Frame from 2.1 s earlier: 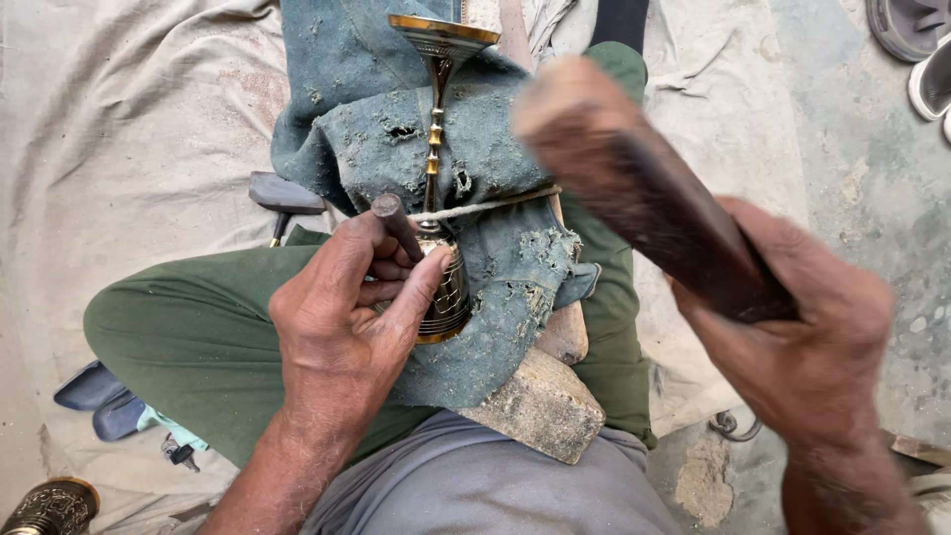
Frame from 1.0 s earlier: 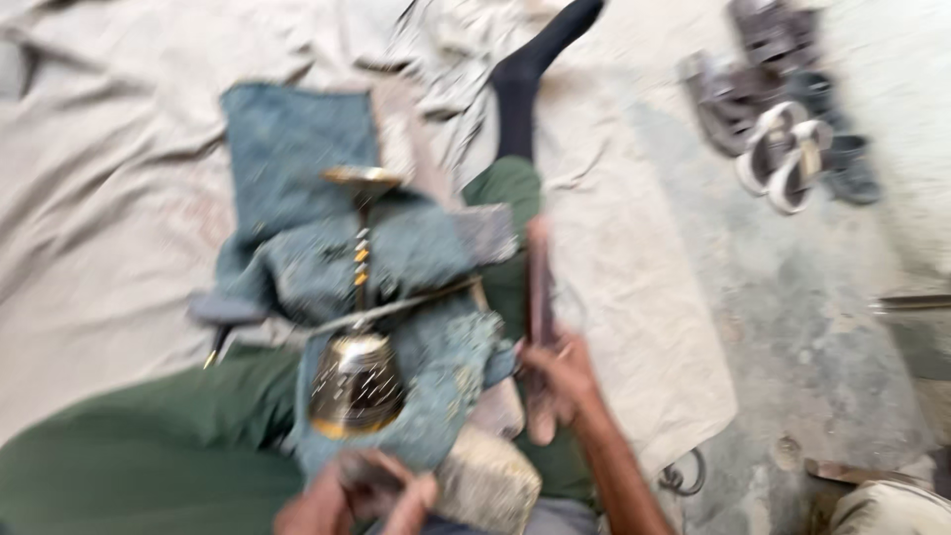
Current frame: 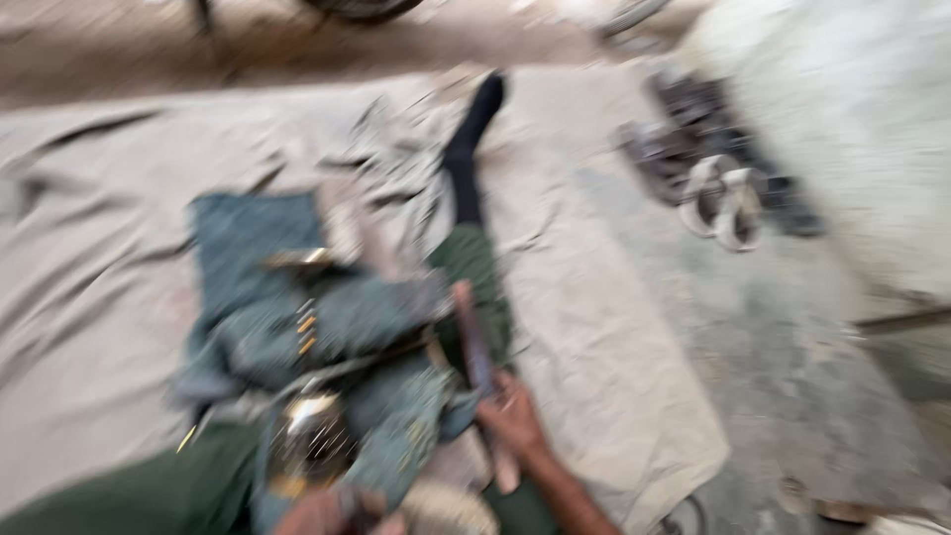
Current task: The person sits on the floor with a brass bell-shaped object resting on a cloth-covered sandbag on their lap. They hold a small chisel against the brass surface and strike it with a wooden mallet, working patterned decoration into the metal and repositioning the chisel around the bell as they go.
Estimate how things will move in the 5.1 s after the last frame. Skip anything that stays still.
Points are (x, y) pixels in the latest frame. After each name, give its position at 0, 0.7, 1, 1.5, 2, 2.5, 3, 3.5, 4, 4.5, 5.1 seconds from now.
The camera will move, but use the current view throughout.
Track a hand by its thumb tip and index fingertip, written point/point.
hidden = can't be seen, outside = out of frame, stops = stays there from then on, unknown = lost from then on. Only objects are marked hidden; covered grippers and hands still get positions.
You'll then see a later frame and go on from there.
dark wooden mallet stick: (483, 383) (551, 324) (479, 286) (367, 311) (248, 334) (222, 329) (184, 453) (353, 292) (516, 346) (545, 437) (537, 396)
small metal chisel: hidden (264, 412) (305, 393) (311, 394) (277, 427) (272, 448) (292, 433) (312, 417) (370, 406) (401, 429) (265, 423)
left hand: (378, 494)/(359, 476) (300, 432)/(272, 393) (325, 430)/(298, 381) (324, 428)/(298, 387) (316, 429)/(276, 419) (316, 436)/(281, 442) (323, 446)/(280, 441) (333, 433)/(303, 407) (359, 446)/(356, 404) (358, 446)/(383, 432) (303, 441)/(278, 407)
right hand: (469, 399)/(472, 366) (507, 418)/(510, 355) (486, 385)/(486, 334) (431, 324)/(387, 282) (385, 340)/(314, 291) (360, 362)/(283, 310) (365, 378)/(275, 342) (436, 335)/(405, 278) (532, 409)/(528, 352) (522, 481)/(532, 450) (519, 460)/(529, 438)

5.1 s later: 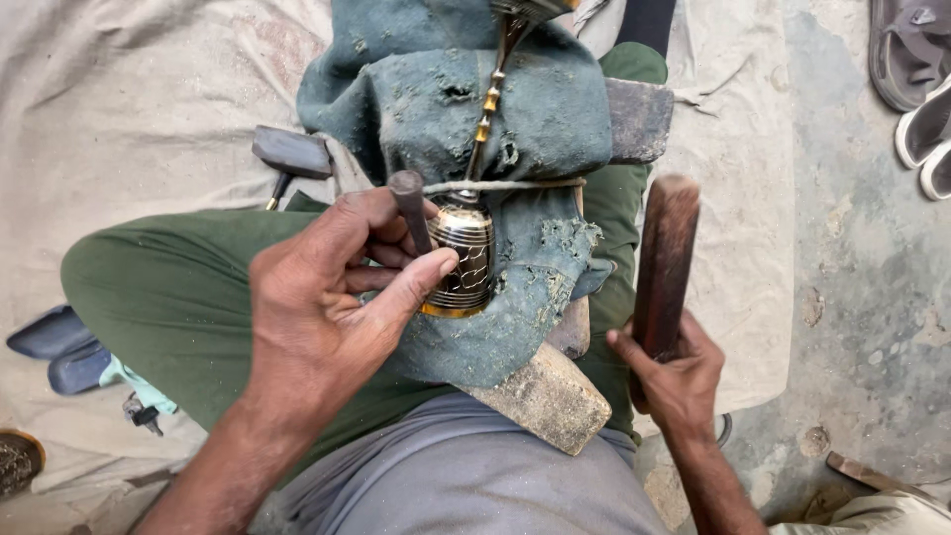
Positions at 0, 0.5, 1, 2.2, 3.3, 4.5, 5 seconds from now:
dark wooden mallet stick: (663, 282) (656, 146) (571, 74) (433, 166) (617, 206) (549, 244) (523, 227)
small metal chisel: (415, 215) (412, 201) (409, 201) (387, 265) (451, 245) (407, 254) (381, 235)
left hand: (454, 253)/(433, 202) (449, 247)/(415, 204) (450, 242)/(412, 198) (446, 260)/(403, 253) (474, 263)/(441, 232) (415, 276)/(409, 236) (394, 266)/(382, 221)
right hand: (615, 338)/(633, 321) (712, 222)/(745, 148) (660, 165)/(657, 48) (682, 241)/(650, 102) (713, 247)/(716, 160) (577, 310)/(590, 257) (547, 317)/(548, 265)

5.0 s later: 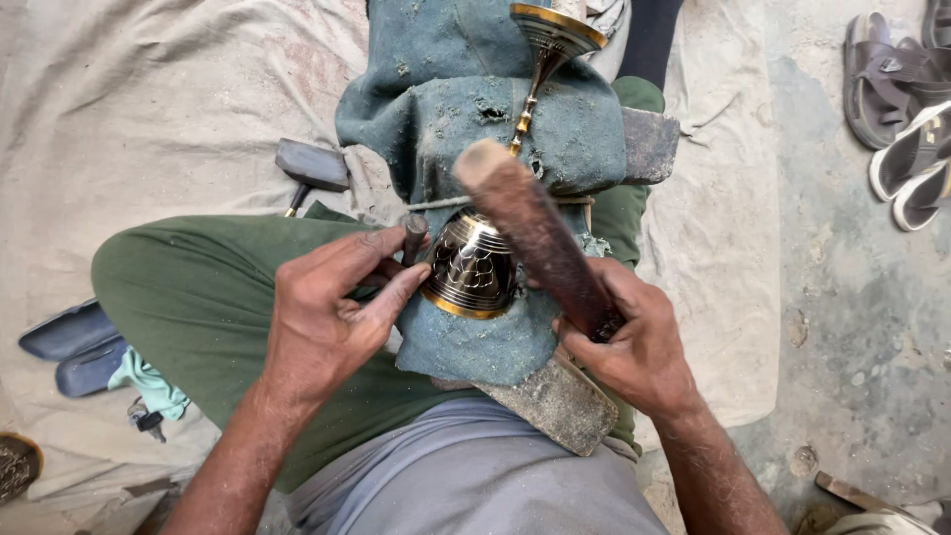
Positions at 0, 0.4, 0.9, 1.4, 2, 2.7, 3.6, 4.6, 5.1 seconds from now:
dark wooden mallet stick: (538, 241) (809, 284) (747, 335) (780, 253) (635, 146) (801, 87) (768, 307) (657, 301) (671, 230)
small metal chisel: (412, 242) (539, 255) (568, 284) (553, 261) (426, 244) (503, 220) (578, 281) (576, 273) (534, 240)
left hand: (422, 272)/(413, 229) (518, 292)/(540, 230) (516, 302)/(573, 274) (516, 298)/(554, 244) (474, 265)/(433, 257) (506, 262)/(490, 204) (526, 299)/(559, 273) (522, 290)/(571, 265) (516, 276)/(531, 218)
right hand: (559, 326)/(561, 277) (666, 342)/(725, 283) (646, 362)/(671, 351) (684, 333)/(715, 310) (705, 212)/(712, 165) (760, 226)/(748, 188) (683, 329)/(692, 325) (656, 327)/(670, 310) (705, 287)/(703, 253)

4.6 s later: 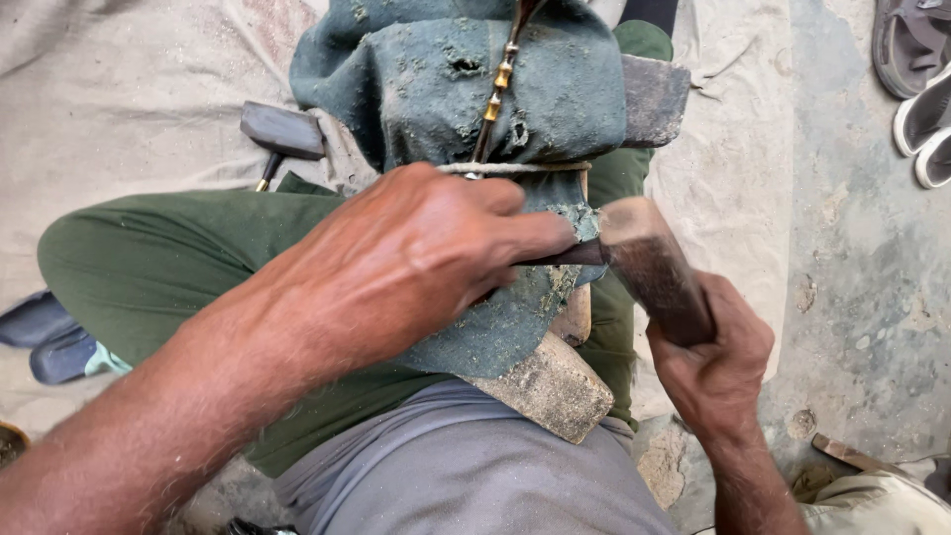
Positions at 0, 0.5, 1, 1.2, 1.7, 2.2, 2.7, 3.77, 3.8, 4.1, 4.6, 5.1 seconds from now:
dark wooden mallet stick: (657, 275) (674, 200) (573, 136) (447, 64) (615, 119) (753, 221) (656, 322) (730, 259) (768, 260) (798, 177) (619, 195) (416, 225)
small metal chisel: (565, 254) (516, 219) (403, 227) (412, 232) (483, 221) (547, 239) (567, 278) (563, 245) (560, 243) (527, 222) (398, 255) (435, 237)
left hand: (504, 274)/(559, 246) (497, 260)/(511, 195) (458, 243)/(405, 215) (459, 243)/(409, 218) (491, 249)/(473, 205) (510, 279)/(526, 231) (519, 298)/(562, 262) (513, 268)/(560, 229) (514, 268)/(560, 225) (498, 264)/(517, 209) (452, 254)/(400, 230) (457, 270)/(409, 246)
right hand: (655, 302)/(670, 285) (709, 262)/(709, 225) (738, 160)/(735, 99) (698, 127)/(688, 46) (728, 190)/(735, 161) (689, 282)/(708, 255) (626, 334)/(643, 319) (641, 311)/(655, 285) (645, 305)/(663, 278) (685, 259)/(697, 232) (741, 240)/(763, 184) (760, 236)/(720, 124)

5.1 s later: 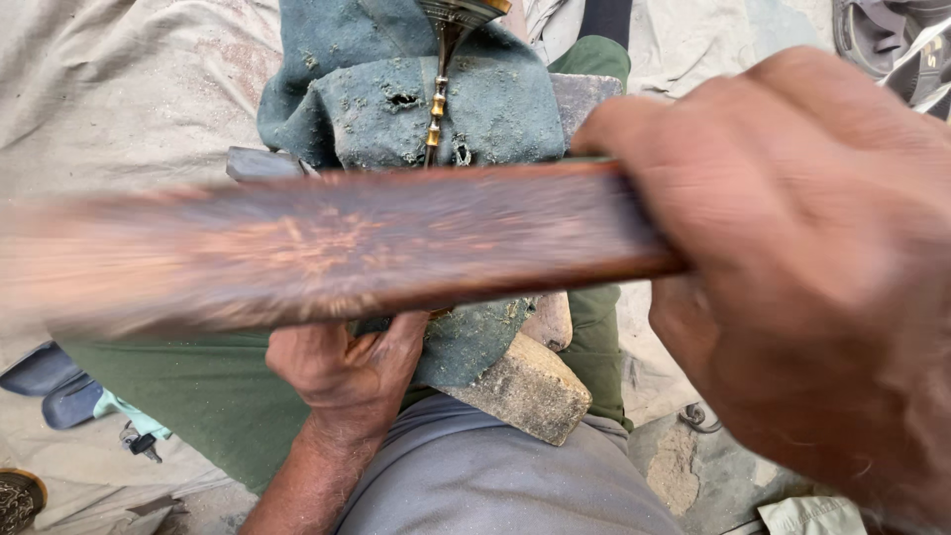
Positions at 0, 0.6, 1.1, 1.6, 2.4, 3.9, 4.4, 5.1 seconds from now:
dark wooden mallet stick: (357, 245) (543, 161) (729, 195) (587, 263) (602, 259) (620, 258) (645, 242) (522, 54)
small metal chisel: (399, 255) (440, 229) (436, 253) (365, 244) (231, 248) (379, 207) (377, 210) (409, 207)
engraved brass bell-shaped goblet: (432, 149) (432, 149) (432, 149) (416, 251) stops
left hand: (427, 286)/(377, 267) (457, 257)/(434, 217) (462, 268)/(449, 219) (444, 285)/(371, 206) (269, 215)/(256, 212) (408, 250)/(387, 197) (418, 249)/(387, 194) (437, 247)/(396, 194)
right hand: (674, 226)/(610, 130) (670, 198)/(657, 160) (645, 270)/(659, 234) (568, 288)/(569, 250) (580, 255)/(578, 235) (598, 263)/(587, 242) (611, 270)/(625, 233) (662, 110)/(631, 12)

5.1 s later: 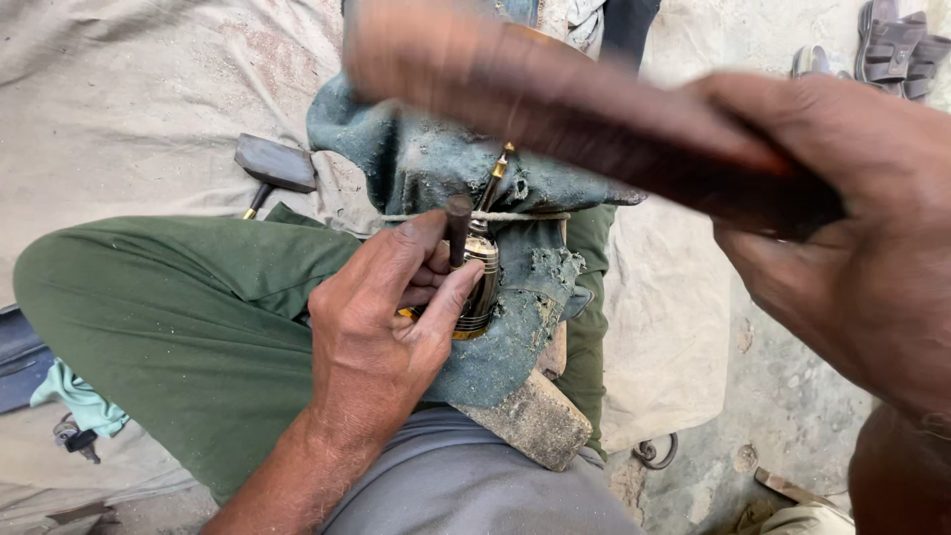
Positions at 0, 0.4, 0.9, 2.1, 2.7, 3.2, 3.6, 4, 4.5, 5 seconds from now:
dark wooden mallet stick: (594, 119) (526, 189) (898, 126) (800, 186) (623, 333) (665, 367) (651, 304) (794, 177) (787, 311) (686, 370)
small metal chisel: (456, 233) (424, 257) (428, 239) (485, 232) (561, 281) (572, 318) (554, 278) (517, 231) (556, 266) (569, 293)
left hand: (475, 274)/(448, 220) (462, 275)/(423, 253) (465, 262)/(423, 233) (504, 267)/(497, 211) (515, 295)/(559, 274) (526, 286)/(561, 302) (511, 294)/(555, 263) (500, 280)/(511, 223) (526, 300)/(581, 251) (515, 284)/(565, 278)
right hand: (710, 189)/(701, 106) (668, 199)/(645, 105) (709, 190)/(757, 110) (689, 290)/(713, 258) (581, 373)/(606, 367) (594, 367)/(615, 363) (624, 354)/(644, 339) (687, 279)/(712, 273) (685, 358)/(717, 307) (594, 389)/(607, 386)

